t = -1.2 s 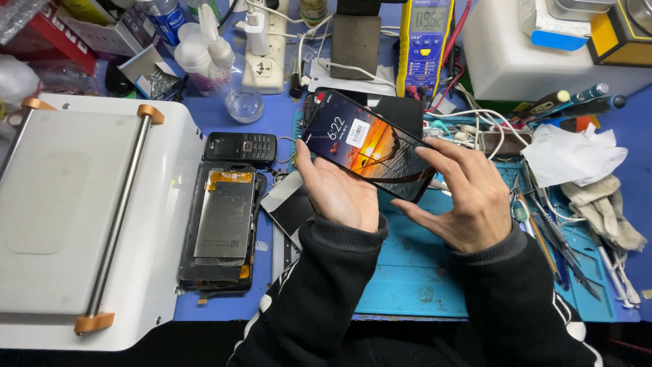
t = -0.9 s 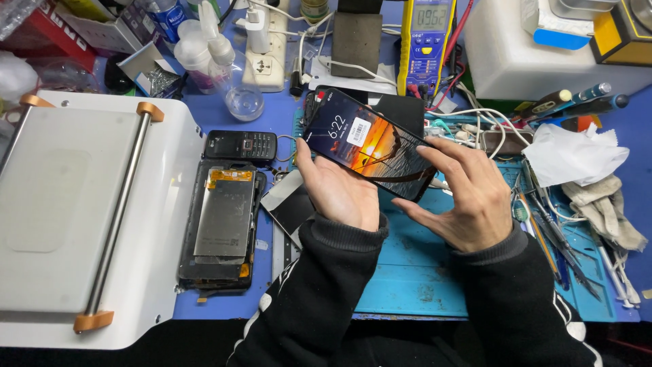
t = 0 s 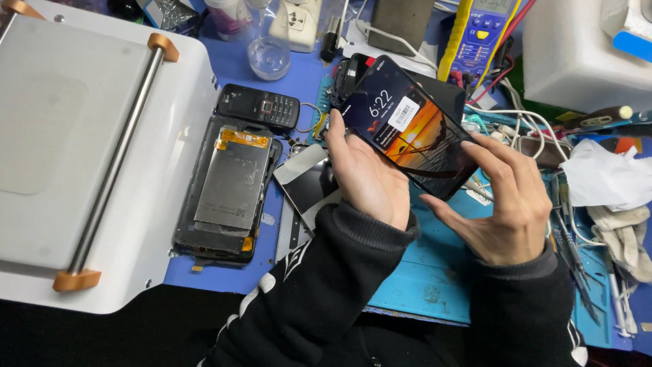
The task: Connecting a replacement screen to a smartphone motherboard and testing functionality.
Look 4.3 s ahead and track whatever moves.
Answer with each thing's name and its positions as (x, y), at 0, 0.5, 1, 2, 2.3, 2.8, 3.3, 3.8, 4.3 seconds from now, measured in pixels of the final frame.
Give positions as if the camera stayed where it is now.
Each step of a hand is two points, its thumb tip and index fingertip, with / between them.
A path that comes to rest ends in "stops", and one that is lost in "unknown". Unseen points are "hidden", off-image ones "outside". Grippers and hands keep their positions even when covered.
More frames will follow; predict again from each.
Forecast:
right hand: (429, 195)/(469, 143) (431, 196)/(471, 140) (432, 196)/(474, 142) (444, 215)/(517, 149) (422, 207)/(472, 140) (415, 196)/(438, 141) (432, 202)/(482, 128) (430, 200)/(474, 130) (435, 194)/(479, 131)

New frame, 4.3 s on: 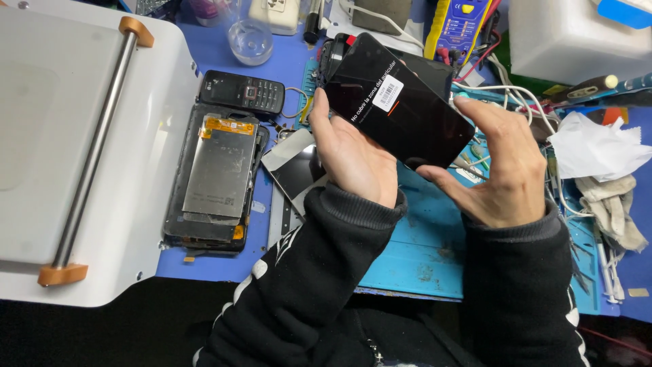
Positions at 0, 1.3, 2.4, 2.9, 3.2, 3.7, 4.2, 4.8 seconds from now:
smartphone with black replacement screen: (399, 106) (401, 107) (405, 107) (404, 108) (404, 108) (404, 111) (412, 112) (413, 117)
left hand: (315, 91)/(363, 63) (315, 92)/(363, 62) (319, 89)/(366, 61) (320, 90)/(370, 65) (317, 89)/(375, 59) (356, 69)/(387, 62) (343, 71)/(373, 76) (357, 76)/(378, 74)
right hand: (422, 169)/(464, 100) (479, 137)/(485, 118) (494, 122)/(496, 110) (441, 147)/(472, 105) (444, 143)/(474, 103) (501, 105)/(503, 60) (427, 85)/(425, 88) (407, 72)/(400, 83)

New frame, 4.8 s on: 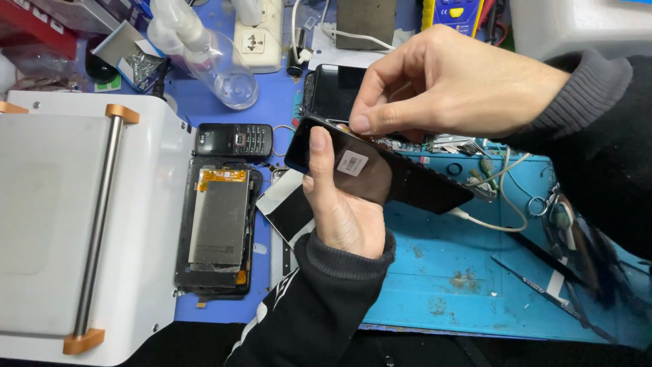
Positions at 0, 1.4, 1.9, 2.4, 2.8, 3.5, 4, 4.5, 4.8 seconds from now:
smartphone with black replacement screen: (377, 167) (370, 176) (372, 176) (369, 178) (366, 178) (368, 178) (368, 175) (363, 161) (363, 164)
left hand: (311, 137)/(340, 124) (328, 139)/(335, 134) (325, 140)/(337, 142) (327, 141)/(335, 141) (324, 142)/(332, 143) (326, 145)/(336, 147) (321, 144)/(343, 143) (268, 158)/(305, 110) (273, 156)/(309, 111)
right hand: (361, 128)/(361, 132) (377, 132)/(379, 140) (392, 147)/(393, 154) (390, 150)/(393, 159) (383, 150)/(391, 160) (390, 150)/(395, 162) (383, 144)/(390, 151) (417, 191)/(383, 97) (341, 127)/(337, 77)

